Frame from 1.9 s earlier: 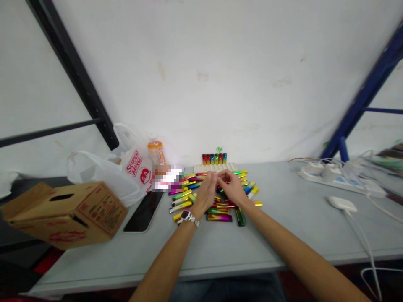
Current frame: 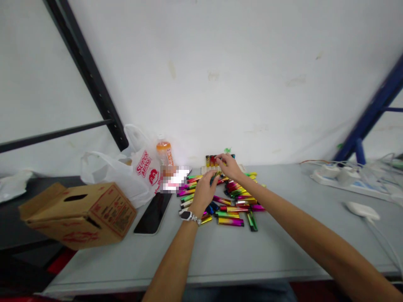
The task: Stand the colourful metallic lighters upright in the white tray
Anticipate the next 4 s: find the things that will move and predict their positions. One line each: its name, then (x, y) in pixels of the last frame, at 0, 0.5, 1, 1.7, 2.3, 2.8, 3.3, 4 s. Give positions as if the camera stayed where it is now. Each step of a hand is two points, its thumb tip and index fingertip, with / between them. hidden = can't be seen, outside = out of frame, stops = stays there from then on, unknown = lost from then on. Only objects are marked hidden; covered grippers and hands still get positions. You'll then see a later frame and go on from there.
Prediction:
blue-gold metallic lighter: (213, 178) (222, 177) (217, 178) (218, 181) (233, 176) (241, 159) (239, 159) (237, 159)
left hand: (219, 177)/(220, 173) (231, 178)/(226, 181) (226, 173)/(224, 184) (224, 176)/(222, 189) (233, 180)/(233, 175) (230, 188)/(231, 187) (230, 188)/(228, 189) (228, 193)/(229, 190)
right hand: (218, 160)/(215, 159) (232, 178)/(234, 188) (232, 178)/(234, 187) (231, 180)/(232, 188) (234, 175)/(233, 176) (242, 158)/(241, 157) (241, 157)/(238, 157) (240, 164)/(238, 156)

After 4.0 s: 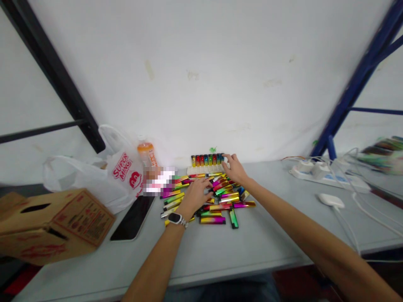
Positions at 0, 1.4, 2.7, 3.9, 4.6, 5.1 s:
red-gold metallic lighter: hidden (206, 185) (203, 184) (188, 163) stops
left hand: (211, 193)/(212, 190) (204, 175)/(210, 189) (195, 170)/(207, 186) (201, 195)/(203, 197) (202, 195)/(202, 197) (194, 186)/(195, 190)
right hand: (223, 163)/(222, 156) (210, 182)/(207, 177) (206, 182)/(206, 178) (187, 160)/(186, 160) (189, 161)/(187, 159) (207, 186)/(204, 181)

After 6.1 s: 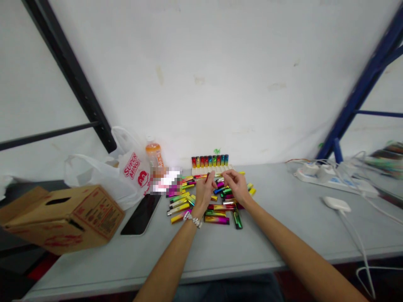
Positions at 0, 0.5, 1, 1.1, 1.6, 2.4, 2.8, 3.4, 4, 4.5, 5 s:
red-gold metallic lighter: (208, 177) (210, 181) (220, 178) (222, 178) (233, 163) (232, 158) stops
magenta-gold metallic lighter: hidden hidden hidden hidden hidden hidden hidden hidden (216, 172) (225, 179) (223, 176)
left hand: (213, 171)/(216, 187) (217, 175)/(215, 188) (217, 176)/(221, 185) (219, 177)/(224, 182) (219, 185)/(219, 180) (219, 187)/(220, 184) (222, 185)/(221, 184) (220, 184)/(219, 181) (208, 170)/(208, 169) (212, 173)/(215, 179) (213, 174)/(216, 181)
right hand: (224, 175)/(223, 178) (221, 178)/(221, 183) (218, 177)/(219, 179) (218, 176)/(219, 179) (235, 161)/(236, 160) (233, 156)/(231, 155) (232, 156)/(230, 155) (229, 166)/(228, 160) (211, 176)/(213, 175) (225, 172)/(224, 184) unknown

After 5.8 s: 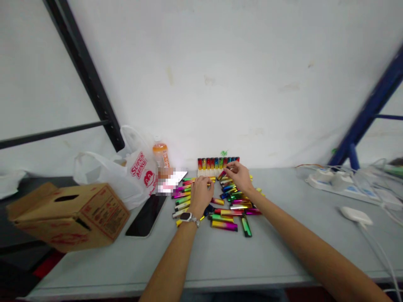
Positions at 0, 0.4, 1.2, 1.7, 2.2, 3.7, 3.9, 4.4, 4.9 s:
magenta-gold metallic lighter: (224, 173) (217, 165) stops
green-gold metallic lighter: hidden hidden hidden (221, 178) (220, 178) (226, 178) (227, 176) (221, 163) (221, 164)
left hand: (212, 182)/(212, 185) (208, 186)/(210, 184) (212, 189)/(215, 186) (212, 190)/(215, 185) (222, 176)/(222, 179) (222, 180)/(225, 177) (220, 179)/(222, 174) (209, 190)/(213, 187) (208, 189)/(213, 186)
right hand: (224, 168)/(226, 167) (218, 162)/(218, 163) (230, 185)/(228, 182) (225, 181)/(224, 179) (221, 181)/(219, 180) (225, 177)/(224, 176) (228, 175)/(227, 172) (224, 162)/(222, 160) (223, 165)/(221, 158)

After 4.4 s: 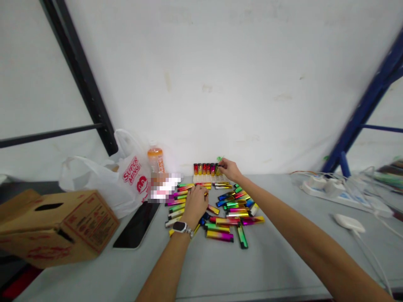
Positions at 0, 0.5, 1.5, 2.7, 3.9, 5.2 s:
purple-gold metallic lighter: hidden hidden (230, 183) (231, 177) (222, 170) (224, 170)
blue-gold metallic lighter: hidden hidden hidden (222, 201) (219, 192) (214, 185)
left hand: (205, 197)/(209, 194) (204, 196)/(209, 193) (225, 196)/(223, 200) (225, 204)/(224, 201) (223, 193)/(222, 192) (213, 176)/(216, 182)
right hand: (220, 168)/(219, 166) (220, 171)/(217, 164) (226, 181)/(227, 186) (227, 174)/(228, 174) (223, 172)/(223, 162) (228, 184)/(225, 191)

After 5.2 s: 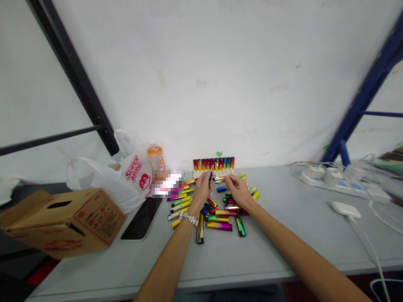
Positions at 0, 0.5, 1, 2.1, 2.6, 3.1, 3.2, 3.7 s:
blue-gold metallic lighter: (210, 179) (207, 166) stops
dark blue metallic lighter: (222, 189) (222, 189) (222, 189) (220, 184) (219, 182) (226, 176) (230, 179) (232, 179)
left hand: (211, 171)/(214, 177) (209, 169)/(211, 166) (210, 165)/(213, 163) (206, 171)/(209, 164) (206, 179)/(209, 179) (215, 183)/(218, 183) stops
right hand: (225, 178)/(223, 184) (225, 178)/(223, 185) (226, 177)/(224, 184) (224, 188)/(221, 183) (221, 185)/(219, 183) (225, 172)/(223, 177) (230, 169)/(226, 181) (233, 169)/(231, 181)

